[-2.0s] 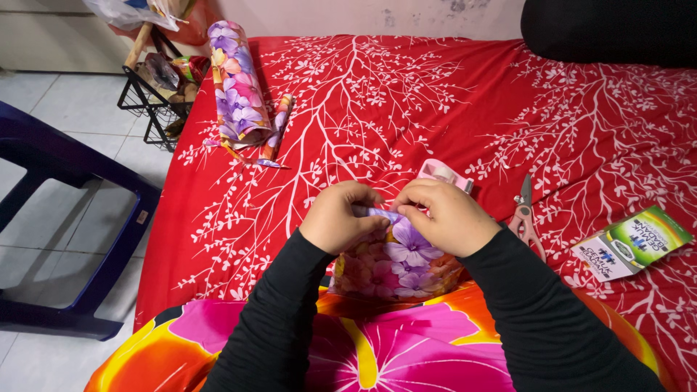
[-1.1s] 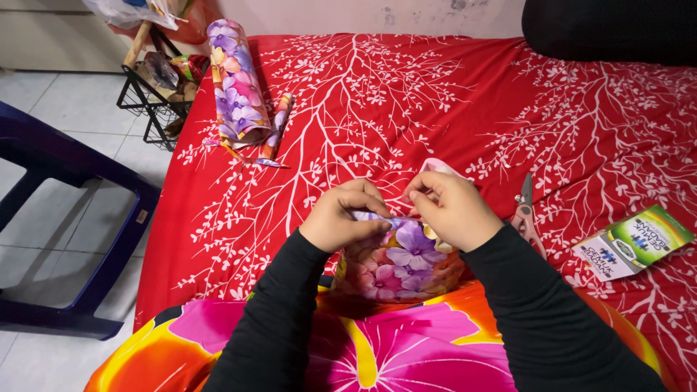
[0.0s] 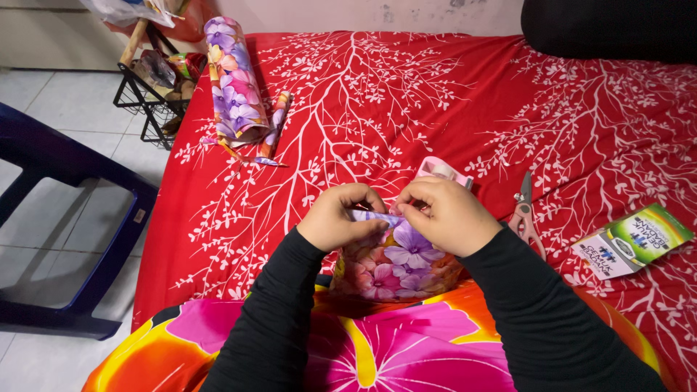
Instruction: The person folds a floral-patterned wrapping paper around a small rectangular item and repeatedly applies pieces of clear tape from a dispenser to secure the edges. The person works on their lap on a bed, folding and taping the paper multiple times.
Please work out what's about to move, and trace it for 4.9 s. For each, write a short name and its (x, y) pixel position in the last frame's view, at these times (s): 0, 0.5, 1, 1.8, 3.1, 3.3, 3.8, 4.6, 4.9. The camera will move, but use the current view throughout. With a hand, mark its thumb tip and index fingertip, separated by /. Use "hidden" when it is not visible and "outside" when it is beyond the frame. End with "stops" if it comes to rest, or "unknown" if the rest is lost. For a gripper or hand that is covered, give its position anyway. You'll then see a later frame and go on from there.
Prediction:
floral paper-wrapped package: (392, 259) (392, 259) (392, 258) (388, 258) (378, 251) (388, 253) stops
pink tape dispenser: (443, 172) (443, 172) (443, 172) (443, 172) (443, 172) (443, 172) (458, 186) stops
left hand: (383, 226)/(380, 214) (379, 225)/(383, 212) (377, 221)/(380, 211) (372, 220)/(372, 212) (352, 197)/(339, 180) (417, 193)/(416, 166) (453, 178)/(453, 173) (450, 191)/(454, 169) (447, 190)/(453, 171)
right hand: (400, 210)/(401, 207) (401, 217)/(397, 209) (397, 219)/(392, 212) (385, 219)/(388, 214) (476, 167)/(479, 159) (469, 174)/(467, 177) (465, 181)/(465, 183) (469, 189)/(469, 193) (466, 192)/(465, 194)

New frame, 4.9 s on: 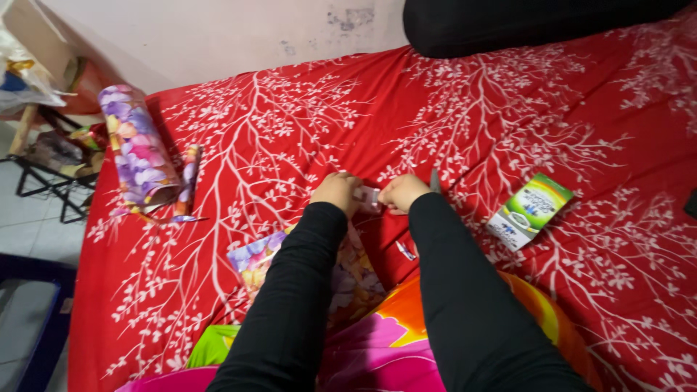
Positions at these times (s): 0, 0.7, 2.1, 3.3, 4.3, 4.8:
floral paper-wrapped package: (332, 278) (332, 278) (309, 289) (295, 299) stops
piece of clear tape: (377, 196) hidden (303, 229) (277, 242) (285, 258) (286, 261)
left hand: (357, 203)/(359, 184) (372, 191)/(369, 173) (270, 268)/(263, 266) (272, 251)/(276, 254) (282, 271)/(278, 263) (281, 273)/(279, 266)
right hand: (380, 198)/(381, 200) (407, 182)/(410, 182) (317, 226)/(314, 224) (301, 239)/(282, 231) (294, 253)/(293, 246) (293, 258)/(293, 252)

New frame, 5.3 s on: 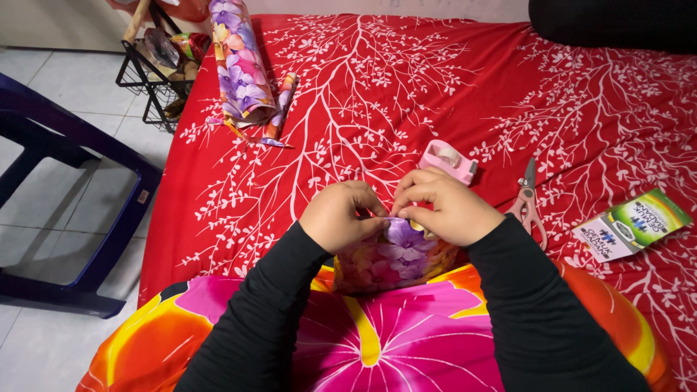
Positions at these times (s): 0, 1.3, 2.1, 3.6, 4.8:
floral paper-wrapped package: (392, 254) (390, 255) (386, 235) (373, 235) (373, 235)
pink tape dispenser: (449, 162) (449, 162) (451, 164) (467, 169) (464, 172)
left hand: (382, 225)/(379, 216) (383, 212)/(378, 209) (366, 196)/(357, 197) (461, 171)/(460, 150) (446, 175)/(450, 153)
right hand: (404, 216)/(399, 214) (391, 221)/(398, 214) (450, 185)/(449, 161) (467, 165)/(468, 171) (475, 183)/(473, 180)

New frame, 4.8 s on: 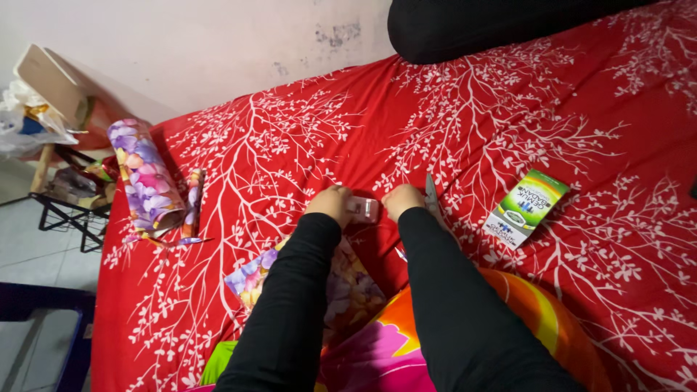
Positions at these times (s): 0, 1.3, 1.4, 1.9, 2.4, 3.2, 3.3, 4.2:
pink tape dispenser: (362, 208) (332, 209) stops
piece of clear tape: (380, 203) (277, 258) (273, 262) (270, 245) (277, 238) (281, 271) (281, 271) (277, 279)
left hand: (352, 213)/(349, 192) (274, 259)/(281, 258) (271, 258)/(278, 257) (258, 256)/(245, 250) (276, 271)/(268, 271) (276, 291)/(269, 287) (273, 287)/(266, 287) (268, 296)/(266, 286)
right hand: (395, 205)/(393, 202) (286, 267)/(268, 260) (275, 273)/(262, 265) (280, 243)/(281, 239) (286, 233)/(286, 225) (290, 262)/(294, 265) (293, 259)/(297, 264) (285, 275)/(288, 272)

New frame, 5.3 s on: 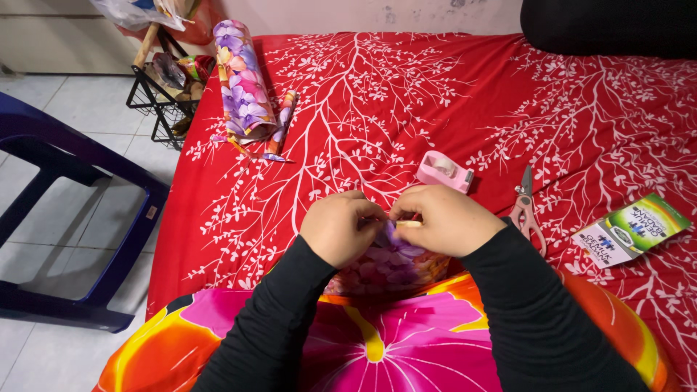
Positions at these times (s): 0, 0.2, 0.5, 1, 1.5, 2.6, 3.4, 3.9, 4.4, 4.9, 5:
floral paper-wrapped package: (388, 259) (388, 258) (389, 257) (392, 256) (387, 256) (384, 256) (386, 260) (390, 257) (383, 237) (390, 252) (390, 252)
pink tape dispenser: (444, 172) (444, 172) (444, 172) (444, 172) (444, 172) (444, 172) (444, 172) (444, 172) (444, 172) (454, 176) (460, 178)
left hand: (378, 224)/(380, 219) (377, 222)/(378, 219) (380, 217)/(378, 217) (375, 219)/(375, 217) (384, 221)/(379, 212) (388, 216)/(379, 212) (387, 218)/(379, 217) (390, 218)/(387, 215) (358, 193)/(357, 184) (436, 181)/(442, 156) (449, 174)/(456, 157)
right hand: (397, 234)/(394, 220) (402, 234)/(396, 220) (402, 211)/(400, 211) (430, 220)/(430, 217) (432, 223)/(429, 204) (406, 218)/(395, 211) (398, 219)/(400, 213) (433, 219)/(425, 212) (474, 170)/(477, 162) (467, 174)/(468, 176) (466, 173)/(467, 174)

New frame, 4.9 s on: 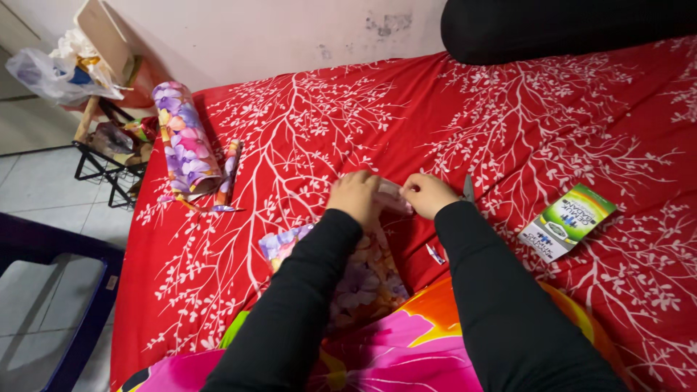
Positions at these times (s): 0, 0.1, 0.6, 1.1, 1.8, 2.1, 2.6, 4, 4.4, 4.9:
floral paper-wrapped package: (354, 272) (354, 272) (354, 272) (354, 272) (354, 272) (354, 272) (354, 272) (341, 277) (349, 279) (350, 288)
pink tape dispenser: (390, 196) (397, 197) (401, 199) (399, 198) (398, 201) (393, 200) (359, 201) stops
piece of clear tape: hidden hidden hidden (408, 199) (412, 199) (400, 188) (332, 227) (321, 222) (329, 227) (339, 248)
left hand: (376, 204)/(377, 179) (387, 195)/(391, 177) (394, 204)/(388, 180) (390, 211)/(387, 180) (383, 206)/(387, 183) (381, 201)/(376, 181) (323, 228)/(324, 230) (306, 237)/(300, 237) (314, 247)/(316, 248) (332, 264)/(334, 255)
right hand: (405, 191)/(408, 192) (405, 190)/(407, 190) (403, 192)/(412, 199) (412, 198)/(411, 201) (418, 195)/(415, 196) (412, 178)/(404, 179) (340, 231)/(324, 228) (333, 220)/(333, 210) (344, 221)/(340, 217) (352, 240)/(351, 240)

